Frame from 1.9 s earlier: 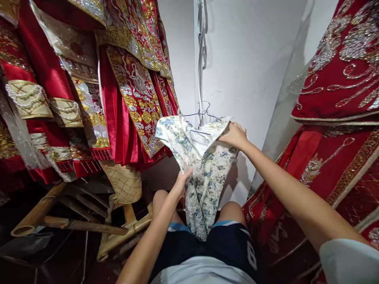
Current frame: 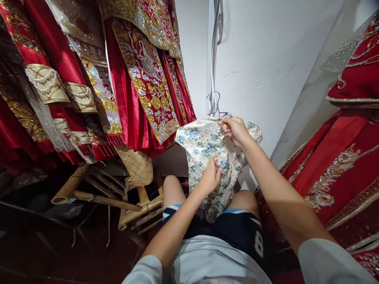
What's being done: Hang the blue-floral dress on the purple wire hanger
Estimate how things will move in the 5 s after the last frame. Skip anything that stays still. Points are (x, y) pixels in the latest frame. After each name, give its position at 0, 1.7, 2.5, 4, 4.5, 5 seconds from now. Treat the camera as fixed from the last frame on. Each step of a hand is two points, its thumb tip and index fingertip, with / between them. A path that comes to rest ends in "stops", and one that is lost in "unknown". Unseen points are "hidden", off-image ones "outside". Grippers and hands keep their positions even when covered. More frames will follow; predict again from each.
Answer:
blue-floral white dress: (213, 156) (218, 170) (224, 196) (206, 160) (215, 162) (223, 159)
left hand: (221, 169)/(220, 156) (191, 159)/(190, 165) (220, 157)/(227, 155) (178, 129)/(181, 132) (189, 122)/(185, 125) (191, 115)/(190, 121)
right hand: (222, 119)/(220, 123) (211, 175)/(215, 183) (229, 172)/(217, 168) (239, 142)/(235, 143) (250, 132)/(257, 117) (248, 109)/(244, 118)

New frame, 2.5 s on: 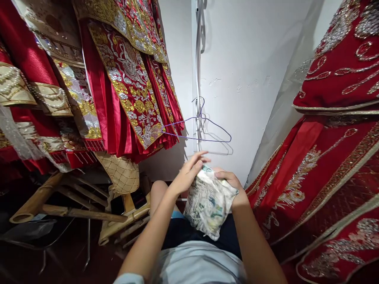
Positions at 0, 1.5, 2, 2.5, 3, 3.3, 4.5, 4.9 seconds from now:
blue-floral white dress: (207, 201) (193, 164) (201, 166) (209, 163) (203, 164) (204, 163) hidden (194, 162)
purple wire hanger: (199, 128) (199, 128) (204, 121) (200, 117) (201, 118) (202, 118) hidden hidden
left hand: (202, 162)/(211, 159) (164, 133)/(167, 137) (174, 126)/(171, 130) (177, 120)/(177, 126) (178, 120)/(178, 123) (176, 125)/(170, 130) unknown
right hand: (212, 177)/(201, 173) (223, 146)/(220, 147) (233, 137)/(239, 122) (230, 115)/(226, 123) unknown

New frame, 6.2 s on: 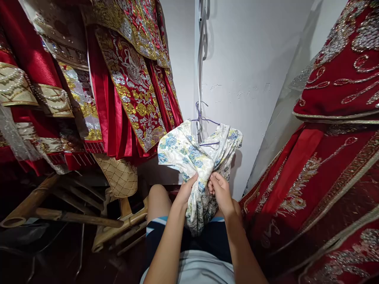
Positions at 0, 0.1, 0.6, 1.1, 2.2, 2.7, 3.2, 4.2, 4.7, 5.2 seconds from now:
blue-floral white dress: (200, 167) (199, 167) (199, 165) (195, 167) (200, 165) (195, 165) (205, 165) (209, 197) (205, 210) (198, 181)
right hand: (210, 173)/(210, 182) (212, 173)/(212, 182) (201, 182)/(199, 188) (202, 138)/(201, 141) (200, 135)/(198, 140) (200, 148)/(200, 153) (205, 173)/(205, 179) (216, 168)/(208, 172) (203, 190)/(202, 186) (210, 143)/(208, 134)

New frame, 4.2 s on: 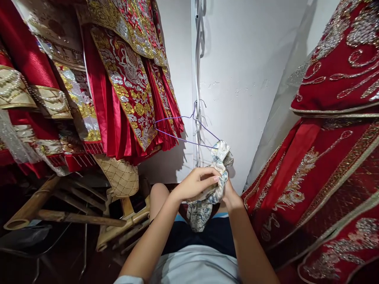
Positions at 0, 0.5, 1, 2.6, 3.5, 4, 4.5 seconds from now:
blue-floral white dress: (210, 193) (207, 206) (199, 179) (206, 170) (203, 166) (203, 167) (205, 152)
purple wire hanger: (189, 129) (189, 129) (189, 129) (206, 125) (201, 123) (199, 123) (195, 111)
left hand: (221, 180)/(222, 184) (209, 171)/(213, 179) (177, 172)/(170, 173) (176, 135)/(181, 133) (167, 136)/(169, 136) (164, 140)/(166, 140) (178, 127)/(176, 133)
right hand: (217, 165)/(209, 170) (205, 187)/(204, 183) (210, 141)/(208, 132) (230, 139)/(232, 127) unknown

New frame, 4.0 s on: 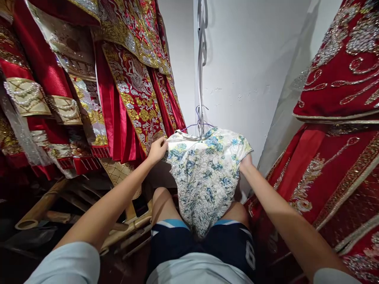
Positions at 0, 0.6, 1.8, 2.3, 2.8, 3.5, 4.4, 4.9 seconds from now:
blue-floral white dress: (205, 172) (207, 156) (166, 208) (202, 166) (200, 170) stops
purple wire hanger: (200, 128) (196, 117) (173, 169) (205, 122) (197, 132) (202, 131) stops
left hand: (167, 144)/(169, 144) (181, 131)/(178, 137) (196, 151)/(198, 144) (183, 170)/(188, 166) (195, 177)/(189, 171) (201, 192)/(195, 179) (200, 192)/(194, 180) (199, 193)/(192, 181)
right hand: (242, 136)/(233, 136) (230, 111)/(220, 112) (202, 175)/(205, 143) (218, 141)/(228, 126) (217, 150)/(219, 134) (204, 170)/(206, 176) (212, 173)/(213, 181) (204, 176)/(207, 182)

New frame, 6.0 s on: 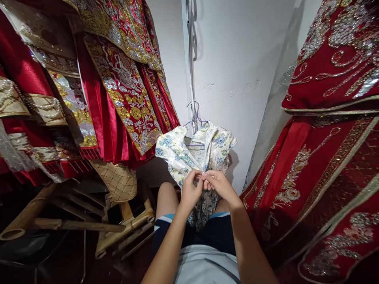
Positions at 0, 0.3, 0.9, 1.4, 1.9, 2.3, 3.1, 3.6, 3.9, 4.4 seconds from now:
blue-floral white dress: (197, 162) (193, 163) (200, 163) (201, 164) (194, 166) (204, 194) (203, 186) (200, 178) (190, 180) (196, 172)
left hand: (203, 178)/(205, 177) (200, 182)/(202, 182) (197, 160)/(199, 156) (192, 132)/(193, 134) (158, 145)/(157, 146) (190, 161)/(187, 165) (198, 150)/(206, 153) (173, 171)/(163, 175) (165, 159)/(162, 163) (161, 135)/(161, 144)
right hand: (202, 173)/(203, 182) (203, 154)/(204, 159) (201, 130)/(202, 134) (197, 142)/(198, 146) (198, 164)/(199, 169) (201, 177)/(205, 185) (204, 151)/(198, 163) (213, 140)/(209, 131) (208, 146)/(205, 149) (216, 149)/(214, 152)

